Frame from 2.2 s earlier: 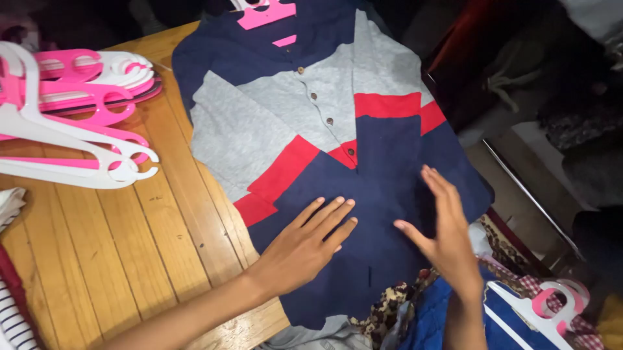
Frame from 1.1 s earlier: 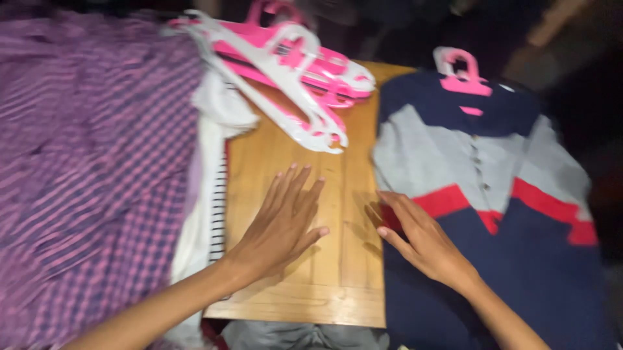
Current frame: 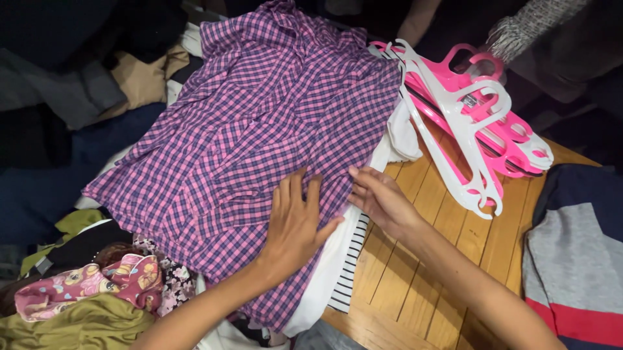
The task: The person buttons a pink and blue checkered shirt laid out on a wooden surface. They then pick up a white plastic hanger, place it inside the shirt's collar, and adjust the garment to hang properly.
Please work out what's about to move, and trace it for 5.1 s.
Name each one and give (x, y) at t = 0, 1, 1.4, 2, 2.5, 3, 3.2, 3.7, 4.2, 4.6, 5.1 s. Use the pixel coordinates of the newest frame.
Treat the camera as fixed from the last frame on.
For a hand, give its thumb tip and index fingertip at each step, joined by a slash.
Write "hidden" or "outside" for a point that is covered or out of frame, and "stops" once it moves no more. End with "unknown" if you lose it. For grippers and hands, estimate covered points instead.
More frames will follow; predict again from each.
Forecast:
pink and blue checkered shirt: (258, 156) (264, 131) (291, 140) (369, 174) (406, 225) (448, 263) (448, 260) (437, 260) (445, 250) (459, 233) (446, 239)
left hand: (340, 220)/(318, 179) (237, 200)/(238, 163) (303, 226)/(313, 180) (419, 278)/(441, 246) (466, 337)/(481, 309) outside (471, 301)/(469, 282) (379, 138)/(402, 106) (384, 133)/(395, 119) (412, 105)/(434, 74) (453, 230)/(452, 207)
right hand: (349, 169)/(349, 168) (396, 138)/(383, 139) (462, 143)/(452, 138) (569, 199)/(558, 187) (615, 280)/(610, 268) outside outside (491, 194)/(490, 185) (531, 192)/(537, 178) (546, 182)/(541, 171) (464, 217)/(465, 203)

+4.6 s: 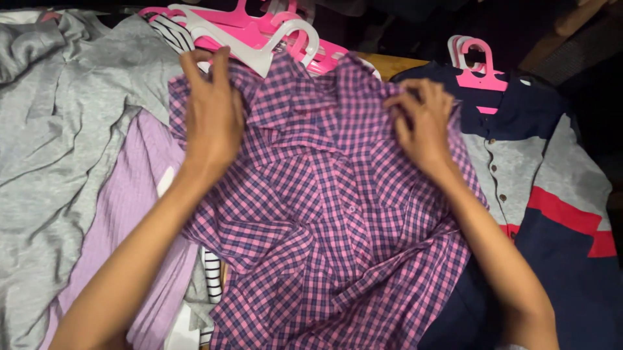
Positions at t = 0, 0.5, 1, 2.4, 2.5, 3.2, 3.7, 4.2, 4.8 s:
left hand: (224, 92)/(224, 48) (337, 198)/(329, 173) (328, 186)/(332, 173) (334, 186)/(333, 184) (333, 187)/(333, 184) (330, 183)/(329, 181) (328, 186)/(320, 146) (321, 191)/(328, 177) (345, 239)/(329, 210)
right hand: (396, 112)/(388, 103) (345, 176)/(340, 162) (343, 175)/(341, 170) (341, 185)/(343, 181) (343, 185)/(344, 181) (339, 187)/(337, 180) (349, 205)/(332, 171) (345, 204)/(343, 181) (350, 223)/(363, 225)

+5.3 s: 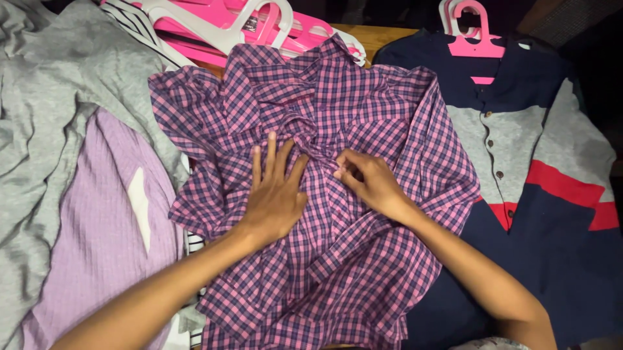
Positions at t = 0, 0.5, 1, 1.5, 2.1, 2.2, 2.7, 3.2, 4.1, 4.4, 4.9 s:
pink and blue checkered shirt: (323, 194) (326, 197) (326, 199) (327, 200) (327, 199) (326, 199) (314, 200) (311, 181) (308, 174) (312, 175) (316, 181)
left hand: (301, 197)/(305, 161) (325, 195)/(322, 190) (323, 196)/(320, 195) (324, 195)/(320, 195) (322, 193)/(318, 185) (316, 192)/(313, 170) (264, 187)/(246, 139) (209, 142)/(225, 118) (315, 215)/(319, 201) (318, 233)/(328, 177) (327, 223)/(337, 189)
right hand: (341, 177)/(339, 173) (339, 187)/(336, 184) (336, 189)/(338, 185) (339, 192)/(338, 188) (340, 184)/(328, 180) (347, 188)/(328, 172) (418, 181)/(408, 137) (443, 121)/(441, 111) (358, 207)/(347, 208) (418, 205)/(428, 217) (459, 159)/(438, 166)

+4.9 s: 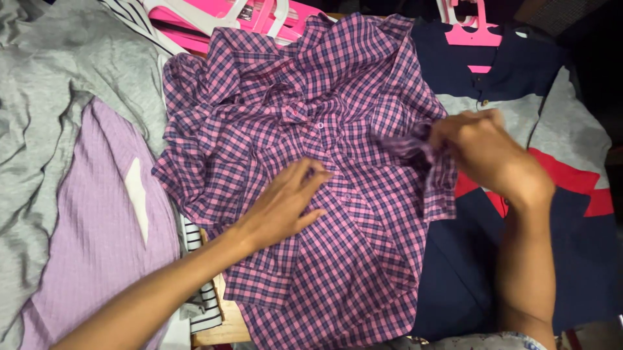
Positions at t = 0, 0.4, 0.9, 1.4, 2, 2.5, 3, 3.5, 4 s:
left hand: (323, 212)/(333, 178) (329, 214)/(355, 190) (343, 221)/(348, 206) (340, 213)/(342, 216) (343, 220)/(341, 222) (338, 214)/(334, 217) (334, 199)/(331, 205) (344, 215)/(338, 218) (344, 217)/(335, 216)
right hand: (455, 148)/(433, 155) (385, 182)/(371, 164) (359, 209)/(356, 194) (356, 213)/(351, 185) (351, 218)/(349, 187) stops

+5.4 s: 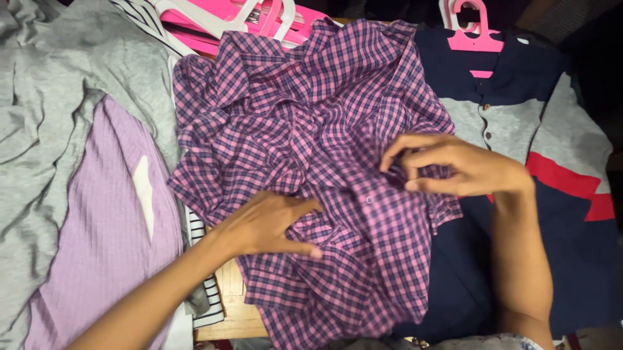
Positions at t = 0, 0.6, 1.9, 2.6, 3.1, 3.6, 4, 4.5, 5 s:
pink and blue checkered shirt: (316, 175) (315, 179) (305, 192) (315, 188) (308, 188) (307, 190) (328, 223) (314, 226) (317, 222)
left hand: (319, 258)/(321, 214) (292, 236)/(309, 227) (298, 204)/(303, 189) (265, 151)/(254, 140) (269, 157)/(217, 120) (275, 190)/(243, 130) (292, 212)/(252, 189) (277, 195)/(266, 155) (277, 199)/(276, 162)
right hand: (407, 191)/(421, 193) (338, 189)/(335, 189) (341, 172)/(328, 160) (444, 91)/(477, 64) (379, 144)/(419, 89) (450, 135)/(432, 79) (454, 222)/(437, 191) (339, 121)/(337, 109) (275, 103)/(291, 75)

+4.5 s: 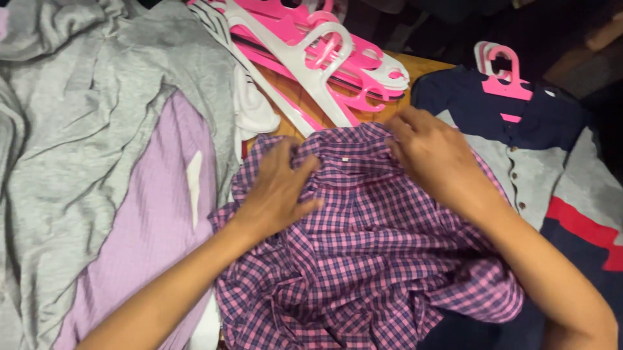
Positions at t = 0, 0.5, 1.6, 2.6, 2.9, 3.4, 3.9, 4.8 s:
pink and blue checkered shirt: (355, 238) (353, 235) (348, 228) (360, 230) (361, 225) (363, 222) (371, 219) (365, 225)
white plastic hanger: (300, 70) (300, 70) (311, 37) (399, 94) (412, 106) (430, 126) (405, 137) (391, 138)
left hand: (320, 204)/(317, 165) (315, 209)/(320, 173) (297, 182)/(308, 152) (323, 172)/(301, 140) (308, 120)/(301, 108) (288, 133)/(271, 95) (317, 125)/(313, 130) (307, 124)/(302, 123)
right hand: (392, 143)/(391, 132) (326, 119)/(345, 95) (368, 64)/(368, 59) (448, 123)/(455, 108) (459, 131)/(467, 118) (477, 138)/(485, 129) (444, 146)/(459, 139) (426, 150)/(440, 138)

